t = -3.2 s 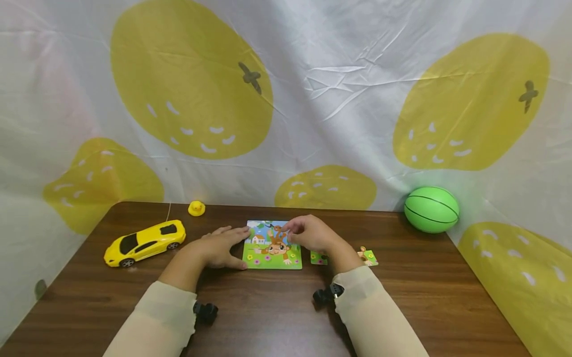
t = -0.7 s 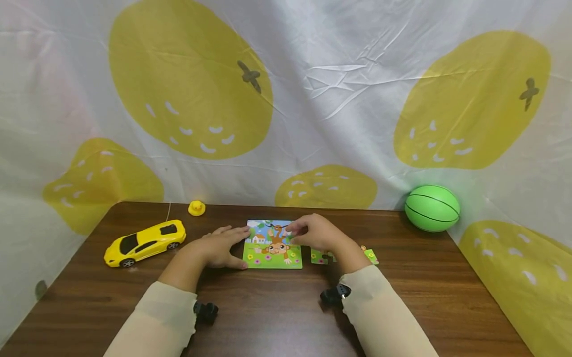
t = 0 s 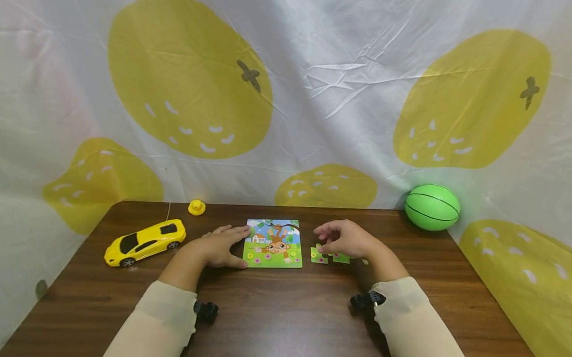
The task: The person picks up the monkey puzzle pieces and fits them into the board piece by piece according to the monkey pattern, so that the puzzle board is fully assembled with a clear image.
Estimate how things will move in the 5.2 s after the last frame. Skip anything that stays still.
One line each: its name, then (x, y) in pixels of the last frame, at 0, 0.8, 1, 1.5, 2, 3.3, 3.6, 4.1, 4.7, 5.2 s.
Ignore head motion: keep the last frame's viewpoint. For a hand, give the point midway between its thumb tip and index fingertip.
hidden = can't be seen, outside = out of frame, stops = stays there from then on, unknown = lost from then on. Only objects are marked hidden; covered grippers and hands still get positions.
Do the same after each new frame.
green corner puzzle piece with flowers: (318, 256) (318, 255) (318, 255) (309, 247) (276, 246) (256, 252) (255, 254) stops
right hand: (318, 239) (322, 251) (322, 251) (313, 243) (282, 240) (262, 249) (262, 248) (262, 249) (262, 248) (271, 241)

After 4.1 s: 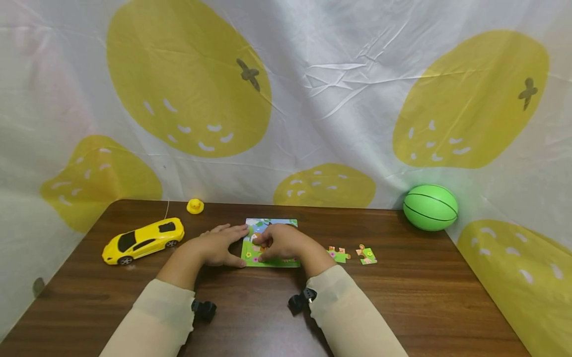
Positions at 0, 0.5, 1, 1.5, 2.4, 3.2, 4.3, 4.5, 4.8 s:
green edge puzzle piece with pink flower: (340, 256) (340, 256) (340, 256) (340, 256) (336, 255) (326, 250) (282, 246) (276, 248) (273, 252)
right hand: (261, 248) (261, 248) (269, 240) (316, 233) (336, 248) (327, 246) (284, 242) (280, 244) (277, 249)

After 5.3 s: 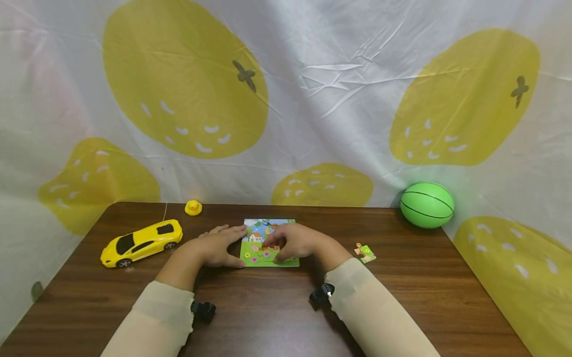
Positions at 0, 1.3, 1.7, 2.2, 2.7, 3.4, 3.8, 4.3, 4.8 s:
green corner puzzle piece with monkey paw: (366, 253) (366, 253) (366, 253) (366, 253) (366, 253) (365, 252) (363, 249) (353, 246) (322, 247)
right hand: (274, 250) (278, 244) (309, 233) (343, 231) (358, 238) (359, 246) (358, 244) (352, 235) (323, 235)

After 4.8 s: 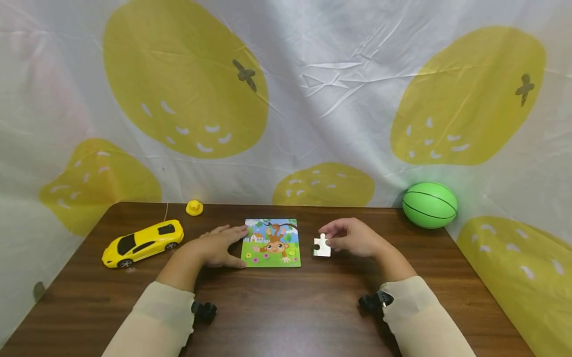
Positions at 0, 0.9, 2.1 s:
green corner puzzle piece with monkey paw: (322, 247) (288, 250) (288, 257)
right hand: (325, 236) (292, 241) (293, 250)

